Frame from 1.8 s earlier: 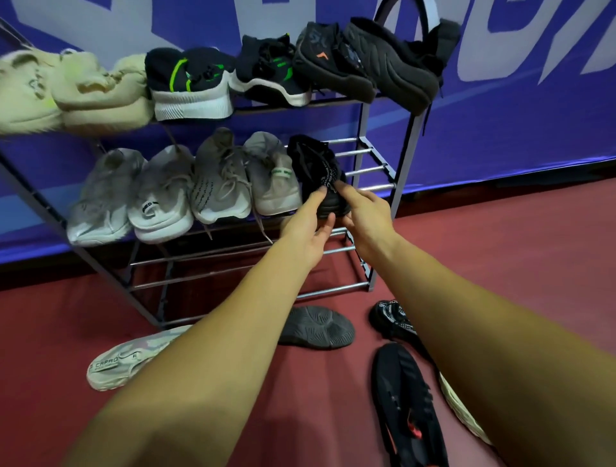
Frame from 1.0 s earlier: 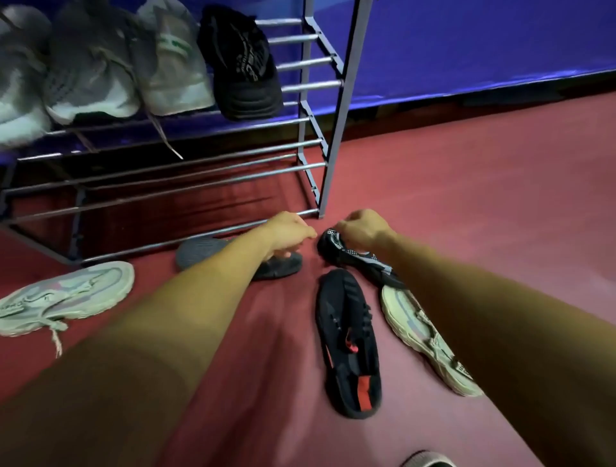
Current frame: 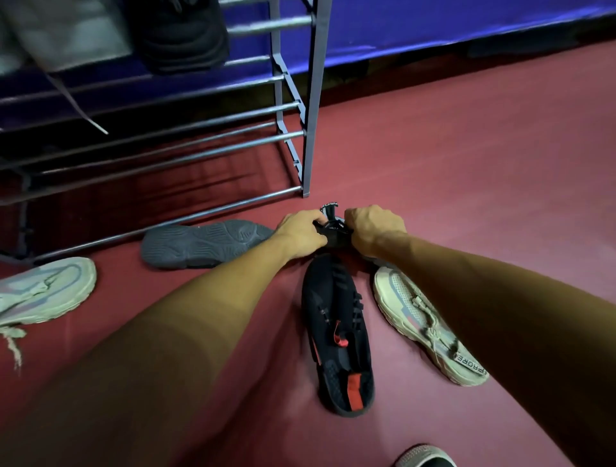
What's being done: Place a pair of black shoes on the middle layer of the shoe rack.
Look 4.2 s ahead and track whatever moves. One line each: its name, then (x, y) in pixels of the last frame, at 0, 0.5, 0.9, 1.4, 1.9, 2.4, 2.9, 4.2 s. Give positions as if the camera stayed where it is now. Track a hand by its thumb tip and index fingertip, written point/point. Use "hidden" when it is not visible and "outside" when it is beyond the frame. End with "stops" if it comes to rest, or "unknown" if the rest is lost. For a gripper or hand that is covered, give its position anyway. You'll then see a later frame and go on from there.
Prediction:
black sneaker with grey pattern: (345, 233) (304, 243) hidden hidden hidden hidden outside outside
left hand: (323, 241)/(327, 226) (259, 202)/(262, 187) (125, 218)/(115, 207) (160, 274)/(137, 156) (148, 156)/(134, 66) (241, 24)/(232, 28) (302, 45)/(295, 32) outside/(299, 36)
right hand: (356, 228)/(350, 222) (292, 194)/(299, 186) (224, 185)/(220, 217) (55, 104)/(42, 91) (233, 148)/(250, 151) (311, 30)/(296, 42) (304, 28)/(303, 29) outside/(298, 37)

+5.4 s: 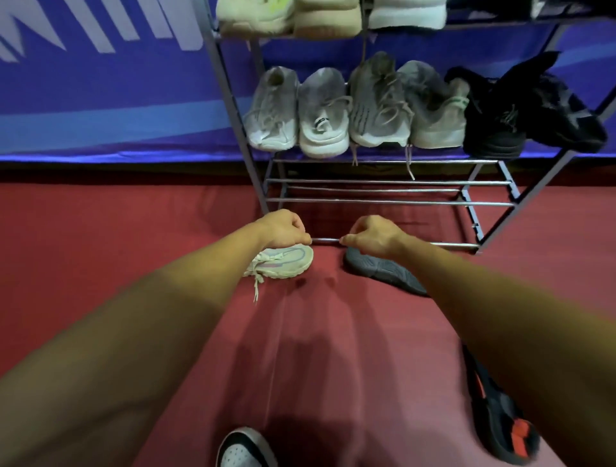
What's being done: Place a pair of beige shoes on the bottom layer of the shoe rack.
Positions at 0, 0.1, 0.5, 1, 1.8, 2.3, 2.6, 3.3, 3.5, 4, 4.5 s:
beige sneaker with pastel trim: (277, 261) (277, 261) (277, 261) (268, 249) (290, 266) (337, 232) (319, 198) (293, 176) (288, 174) stops
left hand: (310, 241)/(304, 239) (302, 247)/(297, 244) (295, 270)/(292, 263) (282, 275)/(280, 264) (294, 264)/(280, 266) (311, 212)/(288, 216) (325, 223)/(322, 234) (293, 204)/(293, 201) (286, 200)/(287, 198) (285, 195)/(285, 200) (362, 268)/(355, 262)
right hand: (339, 240)/(349, 244) (328, 251)/(337, 253) (315, 261)/(330, 266) (293, 266)/(314, 256) (318, 271)/(314, 273) (386, 269)/(379, 255) (336, 242)/(338, 226) (294, 206)/(302, 197) (287, 201)/(296, 195) (288, 199)/(293, 207) (379, 234)/(383, 248)

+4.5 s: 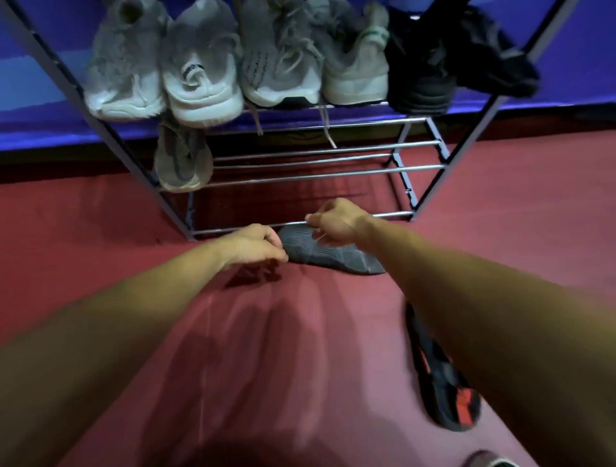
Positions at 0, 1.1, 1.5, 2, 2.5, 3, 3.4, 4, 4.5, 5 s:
beige sneaker with pastel trim: hidden (561, 361) (562, 359) (511, 316) (352, 260) (264, 219) (260, 213) (245, 180) (238, 169) (233, 159)
left hand: (291, 262)/(283, 254) (493, 313)/(483, 298) (483, 300)/(489, 306) (414, 260)/(432, 258) (264, 253)/(280, 244) (203, 230)/(219, 215) (197, 198)/(205, 205) (243, 201)/(245, 203) (240, 181)/(240, 183) (232, 175)/(230, 175)
right hand: (305, 218)/(313, 233) (518, 316)/(523, 327) (513, 302)/(529, 315) (448, 262)/(450, 260) (356, 228)/(358, 231) (294, 189)/(300, 191) (292, 191)/(291, 198) (271, 175)/(263, 162) (255, 190)/(258, 188) (235, 168)/(251, 183)

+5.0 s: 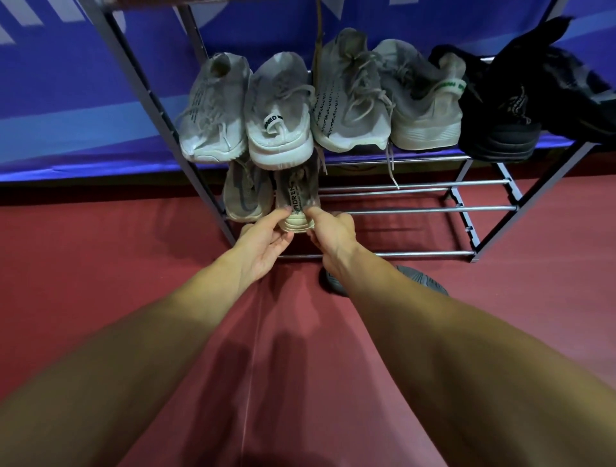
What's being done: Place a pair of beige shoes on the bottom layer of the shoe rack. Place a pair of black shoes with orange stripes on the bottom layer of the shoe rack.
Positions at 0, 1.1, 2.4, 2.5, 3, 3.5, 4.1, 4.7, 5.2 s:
black shoe with orange stripes: (409, 278) (409, 278) (400, 310) (403, 312) (413, 325) (420, 320) (392, 304) (390, 293) (350, 215)
left hand: (293, 210)/(291, 209) (353, 266)/(344, 267) (351, 304)/(339, 290) (354, 311)/(340, 295) (364, 338)/(358, 318) (384, 342)/(379, 314) (368, 314)/(364, 308) (377, 334)/(389, 322) (343, 248)/(342, 237)
right hand: (298, 204)/(308, 216) (363, 245)/(370, 249) (392, 307)/(400, 309) (390, 310)/(395, 312) (389, 289)/(402, 309) (395, 276)/(438, 294) (405, 294)/(400, 285) (423, 287)/(414, 284) (360, 251)/(361, 258)

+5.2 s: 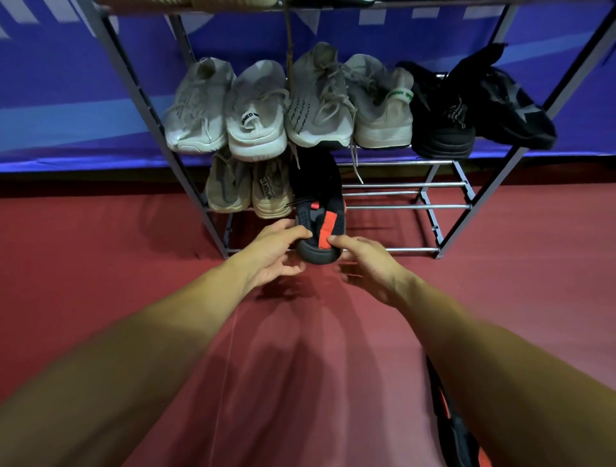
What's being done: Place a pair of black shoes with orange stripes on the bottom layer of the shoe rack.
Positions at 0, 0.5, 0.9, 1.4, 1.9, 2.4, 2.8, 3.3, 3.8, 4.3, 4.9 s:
black shoe with orange stripes: (319, 205) (321, 194) (317, 189) stops
black shoe with orange stripes: (454, 424) (454, 424) (454, 424) (454, 424) (454, 424) (472, 390) (469, 387) (398, 311) (400, 223) (432, 188) (397, 188)
left hand: (313, 236)/(313, 226) (317, 211)/(316, 212) (315, 205)/(318, 209) (319, 204)/(320, 212) (415, 291)/(406, 297) (444, 344)/(438, 334) (430, 328)/(427, 334) (384, 260)/(380, 265) (331, 226)/(334, 244) (397, 222)/(397, 220) (389, 203)/(385, 207)
right hand: (328, 237)/(330, 245) (330, 214)/(330, 221) (324, 205)/(325, 214) (336, 207)/(335, 218) (439, 300)/(443, 307) (458, 344)/(481, 342) (448, 319)/(459, 325) (400, 249)/(419, 268) (472, 189)/(466, 206) (474, 214)/(464, 216) (401, 218)/(393, 218)

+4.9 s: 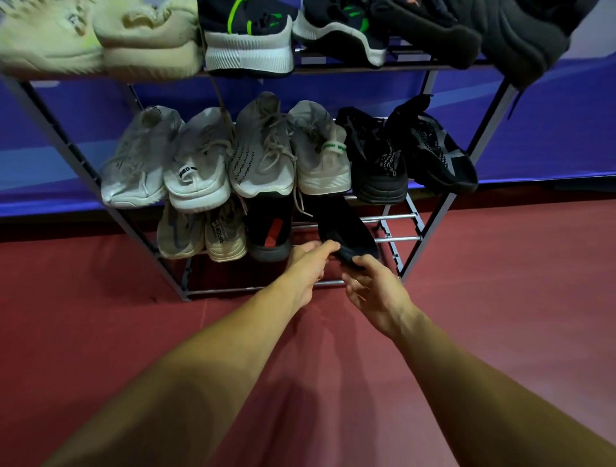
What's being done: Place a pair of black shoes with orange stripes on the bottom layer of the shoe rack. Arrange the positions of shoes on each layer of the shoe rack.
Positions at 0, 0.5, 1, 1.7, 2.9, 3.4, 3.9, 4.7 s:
black shoe with orange stripes: (345, 229) (321, 231) (318, 225) (312, 238) stops
cream and yellow knit sneaker: (149, 39) (149, 39) (149, 39) (149, 39) (149, 39) (149, 39) outside outside
left hand: (340, 242)/(336, 246) (323, 247)/(318, 252) (319, 253)/(316, 255) (312, 261)/(309, 264) (71, 123)/(102, 152) (120, 47)/(152, 104) outside/(146, 10) outside
right hand: (351, 258)/(344, 257) (331, 265)/(331, 260) (327, 258)/(334, 254) (335, 247)/(341, 251) (189, 145)/(200, 178) (130, 85)/(177, 134) (138, 36)/(136, 63) outside

